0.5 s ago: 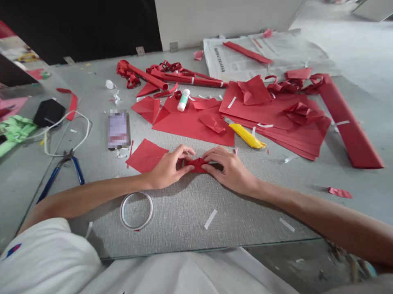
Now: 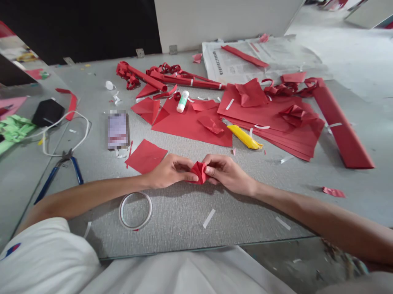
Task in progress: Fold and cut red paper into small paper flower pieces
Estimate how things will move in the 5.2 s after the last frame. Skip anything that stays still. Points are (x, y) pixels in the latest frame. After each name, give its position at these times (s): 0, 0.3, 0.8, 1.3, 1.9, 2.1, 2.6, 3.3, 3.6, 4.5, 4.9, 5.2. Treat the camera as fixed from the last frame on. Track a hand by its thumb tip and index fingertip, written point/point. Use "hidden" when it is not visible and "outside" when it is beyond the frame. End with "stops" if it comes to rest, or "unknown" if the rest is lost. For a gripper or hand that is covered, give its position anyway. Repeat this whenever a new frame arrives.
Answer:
folded red origami paper: (198, 172) (198, 170) (195, 166) (196, 166) (201, 164) (200, 163) (200, 168) (201, 163) (199, 166) (196, 162) (201, 159) (201, 165)
left hand: (206, 180)/(198, 178) (206, 177)/(198, 176) (204, 170)/(195, 164) (206, 173)/(196, 167) (205, 175)/(200, 172) (203, 170)/(199, 174) (202, 172)/(194, 180) (206, 171)/(197, 169) (205, 168)/(195, 167) (195, 161)/(192, 149) (204, 166)/(197, 159) (205, 173)/(197, 170)
right hand: (200, 166)/(205, 173) (197, 166)/(204, 165) (195, 176)/(190, 175) (195, 171)/(193, 172) (197, 167)/(200, 170) (197, 165)/(198, 171) (198, 167)/(199, 173) (199, 168)/(197, 161) (203, 169)/(199, 156) (208, 165)/(201, 170) (205, 154)/(205, 148) (202, 157)/(204, 154)

